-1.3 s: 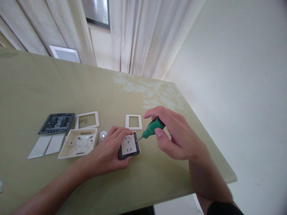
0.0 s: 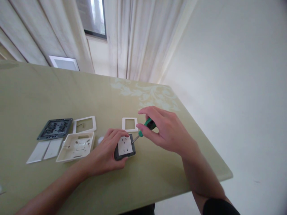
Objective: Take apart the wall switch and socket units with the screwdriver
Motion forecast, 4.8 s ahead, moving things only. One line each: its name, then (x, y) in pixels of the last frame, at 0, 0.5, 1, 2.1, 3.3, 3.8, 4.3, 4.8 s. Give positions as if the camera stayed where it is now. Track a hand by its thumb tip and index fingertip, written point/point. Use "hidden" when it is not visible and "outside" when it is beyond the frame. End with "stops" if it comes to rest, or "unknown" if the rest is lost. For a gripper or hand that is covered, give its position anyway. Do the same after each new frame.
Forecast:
green-handled screwdriver: (144, 130) (165, 115) (151, 119) (146, 117) (138, 123) stops
dark socket module with white face: (125, 147) (121, 140) (112, 123) (108, 122) (109, 123) (110, 125) stops
left hand: (122, 156)/(130, 138) (121, 148)/(125, 130) (108, 116)/(118, 113) (101, 119)/(108, 110) (101, 119)/(108, 110) stops
right hand: (144, 124)/(138, 117) (179, 101)/(175, 92) (163, 111)/(160, 115) (149, 119)/(145, 117) (142, 124)/(138, 122) stops

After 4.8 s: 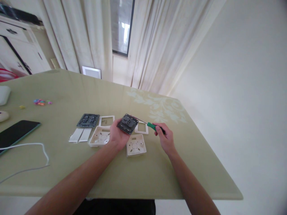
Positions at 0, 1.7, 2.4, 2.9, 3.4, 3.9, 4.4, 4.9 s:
green-handled screwdriver: (151, 125) (152, 124) (149, 131) (160, 128) (165, 126) (169, 125) (170, 124) (162, 124)
dark socket module with white face: (128, 124) hidden (138, 132) (150, 131) (156, 126) (159, 124) (159, 123) (153, 129)
small white socket cover frame: (142, 128) (142, 128) (142, 128) (142, 128) (142, 128) (142, 128) (143, 128) (136, 123)
right hand: (156, 126)/(152, 125) (159, 126)/(154, 125) (145, 135)/(145, 137) (157, 127)/(157, 132) (163, 124)/(163, 128) (166, 123)/(165, 127) (166, 121)/(165, 127) (158, 125)/(159, 129)

